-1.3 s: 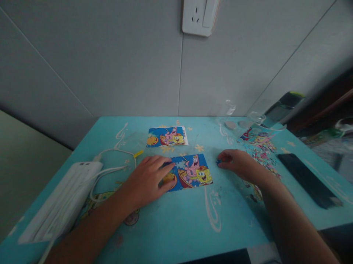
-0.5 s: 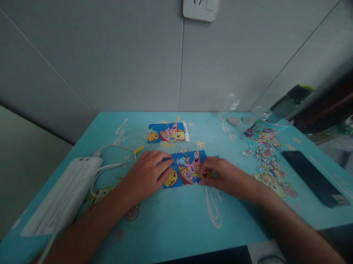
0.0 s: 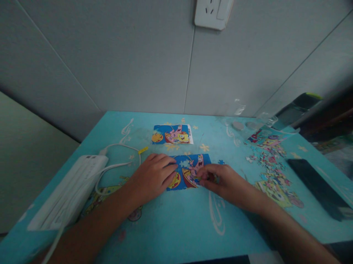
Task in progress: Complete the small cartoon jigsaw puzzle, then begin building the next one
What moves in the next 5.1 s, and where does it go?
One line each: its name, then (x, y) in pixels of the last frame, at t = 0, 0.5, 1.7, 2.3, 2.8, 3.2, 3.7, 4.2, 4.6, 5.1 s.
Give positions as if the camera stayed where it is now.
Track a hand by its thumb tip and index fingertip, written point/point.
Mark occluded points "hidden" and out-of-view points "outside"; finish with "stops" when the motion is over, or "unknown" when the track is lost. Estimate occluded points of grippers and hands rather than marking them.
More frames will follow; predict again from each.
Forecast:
dark blue puzzle piece: (199, 177) (189, 158) (189, 160) (187, 163) (186, 162) (187, 163) (186, 163) hidden hidden hidden
right hand: (203, 181)/(199, 182) (193, 162)/(187, 161) (192, 164)/(187, 161) (192, 163)/(190, 162) (190, 166)/(186, 165) (192, 168)/(186, 164) (192, 172)/(186, 166) (195, 175)/(183, 166) (195, 175)/(184, 168) (224, 161)/(224, 159)

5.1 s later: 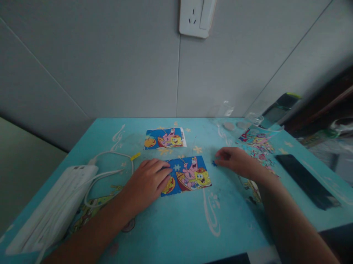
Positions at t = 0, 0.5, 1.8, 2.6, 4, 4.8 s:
dark blue puzzle piece: (215, 164) (213, 164) (184, 162) (174, 162) (174, 168) hidden
right hand: (217, 162)/(217, 160) (216, 166)/(214, 163) (187, 164)/(185, 163) (180, 164)/(175, 161) (181, 175)/(176, 170) (184, 174)/(178, 169)

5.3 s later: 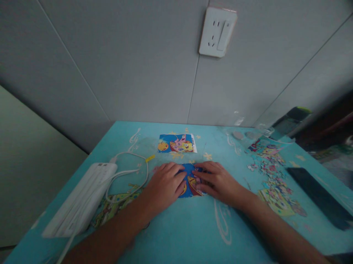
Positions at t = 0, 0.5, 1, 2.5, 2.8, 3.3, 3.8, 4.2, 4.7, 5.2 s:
blue cartoon jigsaw puzzle: (192, 180) (197, 180) (206, 177) (204, 133) stops
blue cartoon reference card: (177, 143) (177, 143) (178, 143) (174, 131) stops
white-bordered cartoon reference card: (264, 149) (264, 149) (264, 149) (264, 149) (264, 149) (260, 143) (177, 170) (170, 166) (162, 163) (167, 160)
left hand: (185, 182)/(188, 176) (177, 168)/(182, 164) (172, 164)/(174, 153) (169, 143)/(170, 138) (168, 141)/(168, 136) (209, 157)/(211, 139) (175, 170)/(167, 164) (171, 169)/(170, 155) (163, 168)/(164, 158) (164, 175)/(175, 165)
right hand: (199, 187)/(192, 174) (185, 208)/(179, 180) (198, 198)/(189, 176) (198, 138)/(192, 133) (233, 142)/(224, 133) (287, 157)/(279, 155) (244, 186)/(233, 178) (262, 173)/(254, 169) (252, 170)/(249, 169) (250, 168)/(249, 169)

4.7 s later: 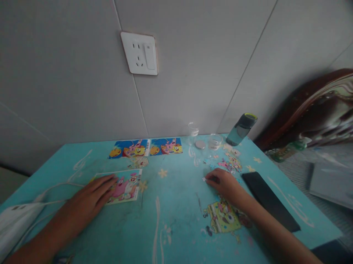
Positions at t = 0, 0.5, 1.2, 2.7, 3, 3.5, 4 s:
white and pink puzzle piece: (204, 179) (203, 181) (156, 202) (158, 202) (158, 202) (166, 193) (172, 186)
pink patterned puzzle piece: hidden hidden hidden (171, 192) (157, 205) hidden hidden
left hand: (111, 194)/(118, 181) (106, 205)/(122, 191) (114, 227)/(129, 219) (142, 225)/(151, 219) (142, 225)/(150, 218) (140, 226)/(150, 220) (138, 227)/(150, 223)
right hand: (208, 181)/(206, 180) (206, 180)/(207, 181) (163, 200)/(159, 203) (175, 192)/(174, 194) (160, 205)/(158, 199) (160, 206)/(158, 201) (177, 183)/(177, 179)

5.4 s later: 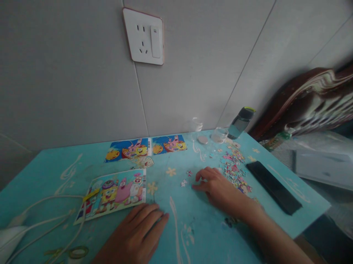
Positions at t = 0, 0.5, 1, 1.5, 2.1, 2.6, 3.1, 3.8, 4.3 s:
white and pink puzzle piece: (184, 183) (183, 183) (183, 172) stops
pink patterned puzzle piece: (189, 173) (188, 173) (188, 166) stops
light blue puzzle piece: (193, 186) (172, 211) hidden hidden (169, 210) (166, 208) stops
red puzzle piece: hidden hidden hidden hidden hidden hidden hidden (212, 169) (204, 178)
left hand: (158, 228)/(170, 219) (160, 229)/(173, 219) (159, 230)/(173, 223) (158, 223)/(166, 217) (161, 222)/(170, 207) (161, 227)/(167, 210) (161, 228)/(166, 209) (159, 224)/(166, 209) (159, 221)/(166, 206)
right hand: (206, 187)/(192, 191) (204, 189)/(184, 184) (205, 177)/(188, 168) (216, 171)/(205, 163) (203, 189)/(186, 187) (227, 172)/(221, 168) (225, 176)/(220, 175) (227, 174)/(214, 168) (206, 199)/(184, 183)

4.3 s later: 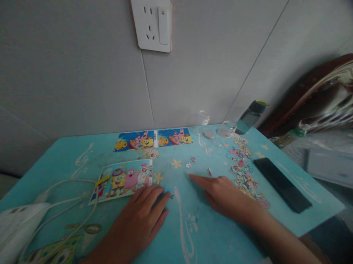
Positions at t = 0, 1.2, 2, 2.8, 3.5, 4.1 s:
red puzzle piece: (210, 172) (210, 172) (210, 172) (210, 172) (196, 179) (176, 203)
left hand: (164, 208)/(171, 195) (162, 210)/(171, 204) (163, 208)/(170, 200) (175, 212)/(179, 194) (170, 215)/(173, 204) (169, 216)/(176, 201)
right hand: (210, 191)/(189, 175) (237, 165)/(228, 157) (227, 168)/(214, 156) (230, 166)/(218, 164) (213, 186)/(196, 183) (223, 164)/(223, 157)

